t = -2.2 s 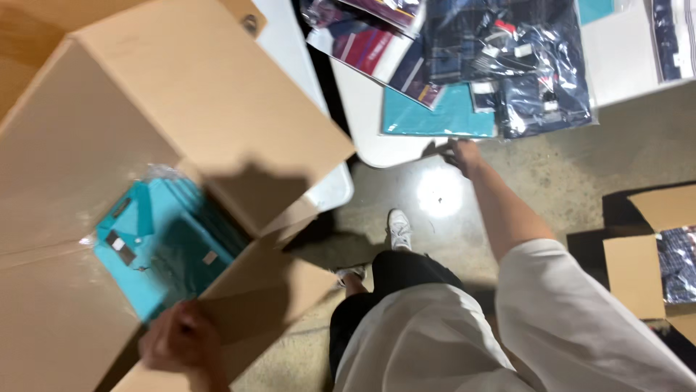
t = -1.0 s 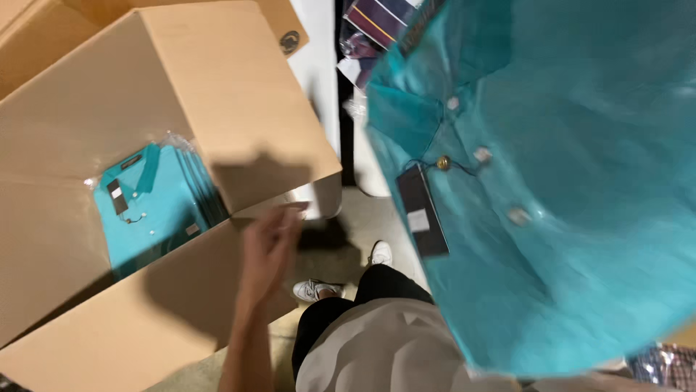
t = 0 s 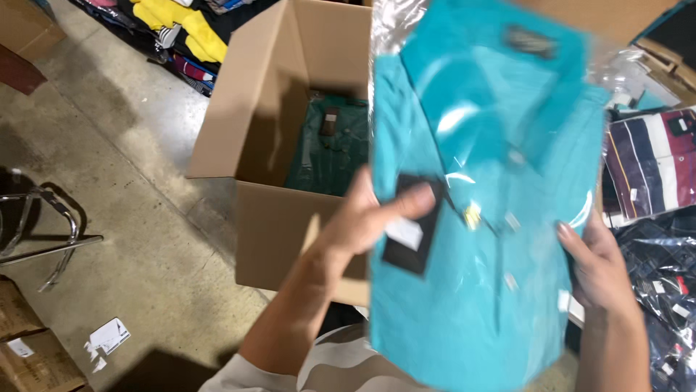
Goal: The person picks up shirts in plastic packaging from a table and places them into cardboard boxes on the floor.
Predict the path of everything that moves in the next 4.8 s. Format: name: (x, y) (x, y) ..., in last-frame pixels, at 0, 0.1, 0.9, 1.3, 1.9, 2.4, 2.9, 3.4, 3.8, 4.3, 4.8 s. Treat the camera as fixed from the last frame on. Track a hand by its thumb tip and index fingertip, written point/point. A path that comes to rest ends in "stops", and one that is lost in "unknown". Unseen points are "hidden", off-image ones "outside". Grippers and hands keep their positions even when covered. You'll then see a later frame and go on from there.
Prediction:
teal polo shirt in plastic bag: (478, 196) (453, 190) (355, 140) (348, 155) (356, 144) (356, 144) (356, 144) (356, 144) hidden hidden hidden
blue and black plaid shirt in plastic bag: (661, 261) (661, 261) (661, 261) (661, 261) (661, 261) (661, 261) (661, 261) (661, 261) (661, 261) (681, 267) outside
left hand: (435, 205)/(447, 155) (381, 147)/(380, 115) (310, 122)/(310, 90) (327, 139)/(323, 134) (417, 177)/(418, 163) (454, 246)/(469, 217) (621, 334)/(637, 328) (584, 318)/(569, 301) (613, 265)/(602, 259) (642, 238)/(608, 238) outside/(663, 279)
right hand: (560, 232)/(557, 191) (527, 204)/(530, 174) (392, 153)/(394, 154) (381, 170)/(401, 182) (478, 139)/(474, 138) (536, 361)/(526, 355) outside outside/(644, 391) (695, 344)/(687, 339) outside outside

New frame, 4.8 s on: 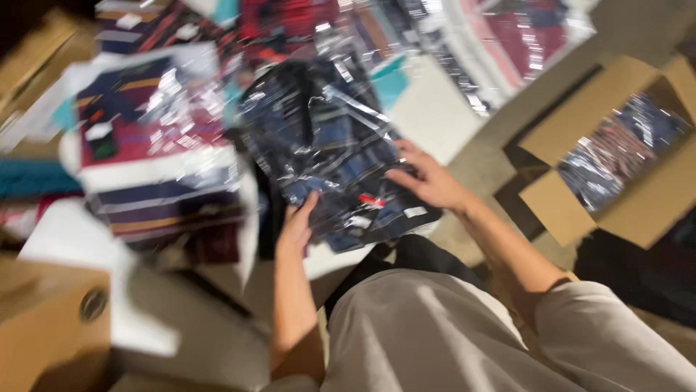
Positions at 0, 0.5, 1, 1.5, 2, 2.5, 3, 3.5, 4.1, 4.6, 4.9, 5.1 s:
blue and black plaid shirt in plastic bag: (321, 147) (517, 138) (639, 169) (673, 118) outside outside outside (603, 180) (579, 178) stops
left hand: (322, 183)/(312, 188) (466, 168)/(452, 159) (609, 160)/(590, 154) (668, 100)/(654, 100) outside outside outside (610, 156)/(610, 158) (584, 154)/(587, 157) (672, 132)/(650, 135) (689, 136)/(666, 134) (673, 141)/(660, 141)
right hand: (389, 169)/(385, 165) (566, 166)/(564, 161) (662, 196)/(648, 193) (679, 151)/(666, 155) outside outside outside/(683, 181) (586, 185)/(580, 185) (556, 182)/(548, 188) (671, 164)/(651, 155) (633, 142)/(623, 133) (606, 120)/(595, 117)

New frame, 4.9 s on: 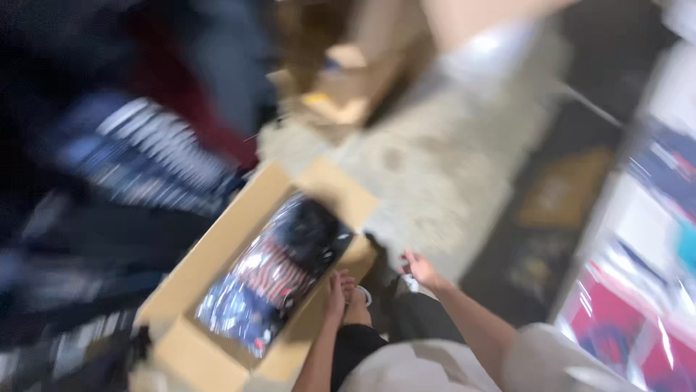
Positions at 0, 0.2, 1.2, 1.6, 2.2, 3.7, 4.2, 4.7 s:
bagged maroon polo with red stripe on white band: (669, 359) (669, 359) (669, 359) outside outside (683, 53) outside outside
left hand: (336, 270)/(348, 269) (372, 256)/(377, 255) (519, 322)/(520, 325) (531, 315)/(531, 315) (598, 245)/(596, 204) (620, 44)/(595, 51) outside outside
right hand: (405, 248)/(398, 259) (453, 259)/(443, 266) (631, 383)/(623, 380) (686, 387)/(674, 385) outside outside/(695, 93) outside outside

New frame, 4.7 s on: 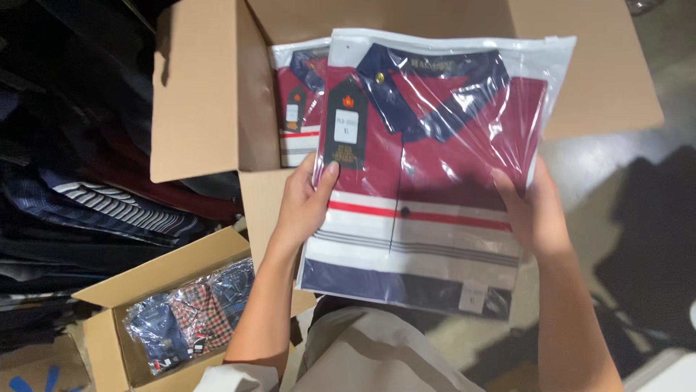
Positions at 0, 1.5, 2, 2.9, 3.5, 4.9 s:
bagged maroon polo with red stripe on white band: (424, 174) (332, 108) (322, 105) stops
left hand: (338, 162)/(347, 154) (308, 129)/(307, 117) (410, 127)/(417, 131) (544, 225)/(553, 210) outside (482, 389)/(462, 352)
right hand: (488, 165)/(506, 154) (364, 109)/(383, 118) (452, 123)/(454, 123) outside outside outside

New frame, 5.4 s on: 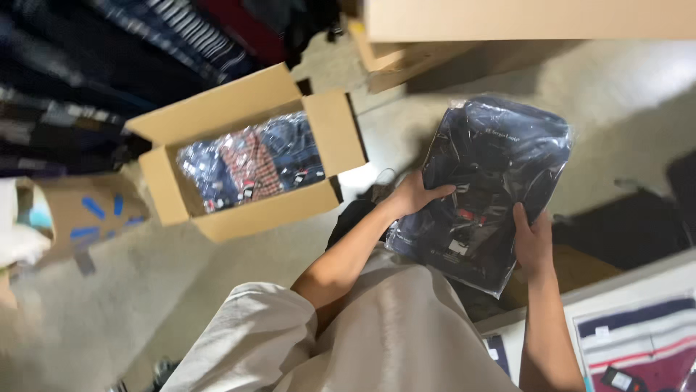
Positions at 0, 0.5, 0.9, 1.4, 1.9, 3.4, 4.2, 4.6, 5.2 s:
dark navy shirt in plastic bag: (484, 194) (366, 226) (275, 229) (192, 228) (218, 182) (244, 163) stops
left hand: (459, 183)/(436, 172) (344, 239)/(333, 226) (260, 239)/(258, 233) (173, 237)/(185, 238) (210, 194)/(214, 201) (222, 205)/(231, 205) (277, 254)/(285, 253) (319, 319)/(326, 316) (333, 327)/(339, 324)
right hand: (521, 198)/(522, 188) (394, 219)/(399, 205) (294, 216)/(305, 212) (216, 217)/(227, 220) (239, 181)/(248, 181) (272, 209)/(295, 191) (366, 360)/(371, 353) outside outside

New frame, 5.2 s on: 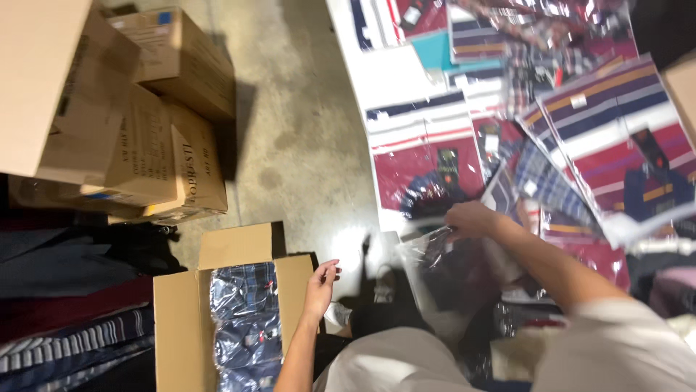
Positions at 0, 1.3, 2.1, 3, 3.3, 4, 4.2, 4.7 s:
bagged maroon polo with yellow, blue and white stripes: (468, 256) (149, 151) outside outside outside outside outside outside
left hand: (333, 262)/(338, 257) (100, 199)/(117, 196) (13, 44)/(20, 44) outside outside (31, 155)/(37, 161) (18, 146)/(21, 148) outside
right hand: (454, 239)/(455, 229) (216, 127)/(227, 125) outside outside outside (8, 101)/(19, 94) outside/(8, 81) outside

